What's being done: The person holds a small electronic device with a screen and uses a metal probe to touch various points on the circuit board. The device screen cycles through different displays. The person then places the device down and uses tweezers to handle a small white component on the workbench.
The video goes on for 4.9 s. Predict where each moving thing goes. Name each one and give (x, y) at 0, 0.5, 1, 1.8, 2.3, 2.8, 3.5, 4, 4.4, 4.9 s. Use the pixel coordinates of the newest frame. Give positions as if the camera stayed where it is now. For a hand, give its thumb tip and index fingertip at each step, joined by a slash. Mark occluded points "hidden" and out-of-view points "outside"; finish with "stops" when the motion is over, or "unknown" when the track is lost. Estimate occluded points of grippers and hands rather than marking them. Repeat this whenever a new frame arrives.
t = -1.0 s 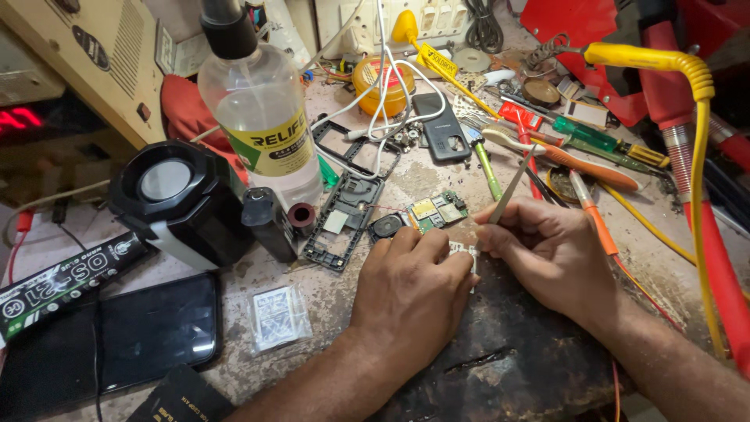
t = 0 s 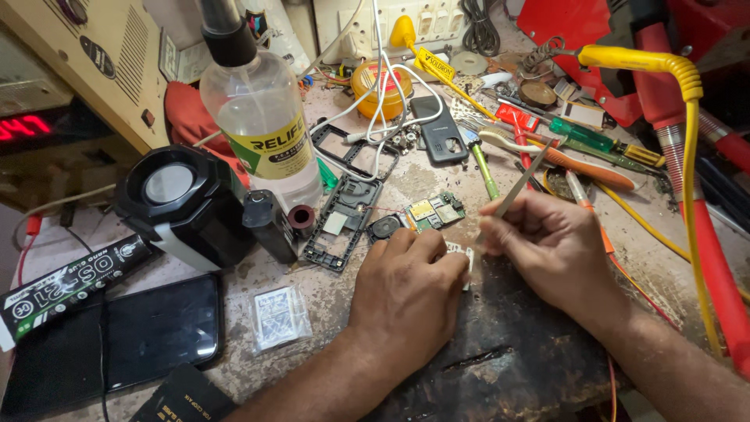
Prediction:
metal tweezers: (511, 193) (510, 199) (498, 202) (497, 208) (495, 213) (490, 214) (508, 200) (497, 203) (504, 207) (496, 215)
small white keypad dome sheet: (464, 258) (465, 259) (463, 260) (459, 262) (459, 263) (461, 272) (469, 272) stops
left hand: (461, 278)/(455, 269) (460, 273)/(455, 265) (463, 279)/(460, 238) (462, 282)/(444, 235) (463, 284)/(444, 239) (440, 270)/(460, 237) (513, 376)/(468, 316) (532, 408)/(463, 311) (528, 415)/(464, 296) (527, 406)/(457, 292)
right hand: (488, 226)/(482, 215) (487, 234)/(480, 217) (482, 235)/(480, 222) (482, 246)/(474, 233) (479, 256)/(473, 244) (474, 253)/(469, 241) (490, 234)/(481, 219) (484, 238)/(475, 226) (486, 241)/(478, 230) (479, 247)/(474, 238)

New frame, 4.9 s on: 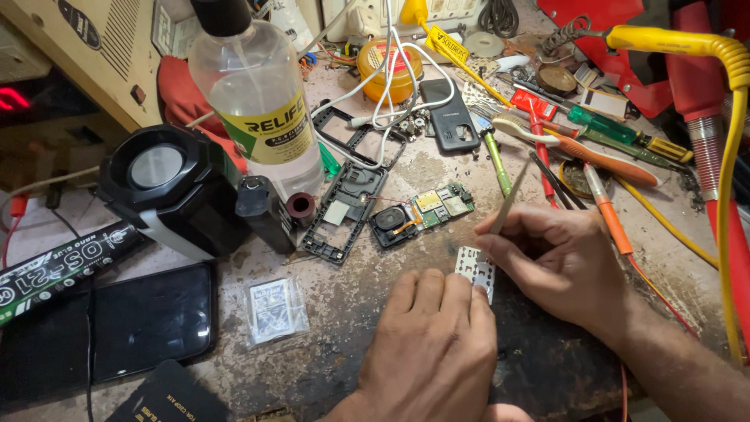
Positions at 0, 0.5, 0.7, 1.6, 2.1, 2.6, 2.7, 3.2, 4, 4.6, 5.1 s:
metal tweezers: (506, 209) (519, 197) (511, 198) (517, 213) (506, 216) (533, 210) (556, 222) (541, 252) (534, 259) (575, 225) (540, 229)
left hand: (532, 410)/(462, 289) (468, 363)/(468, 295) (465, 361)/(472, 296) (465, 368)/(467, 291) (453, 352)/(457, 307) (468, 369)/(455, 303) (463, 361)/(452, 302) (461, 361)/(456, 300) outside/(451, 304) (502, 392)/(457, 299) (501, 387)/(455, 293)
right hand: (487, 242)/(481, 232) (492, 235)/(482, 221) (486, 234)/(477, 222) (491, 247)/(484, 233) (481, 262)/(477, 251) (502, 253)/(498, 233) (519, 258)/(521, 238) (505, 287)/(505, 268) (506, 300)/(505, 285) (533, 256)/(535, 244) (517, 256)/(522, 242)

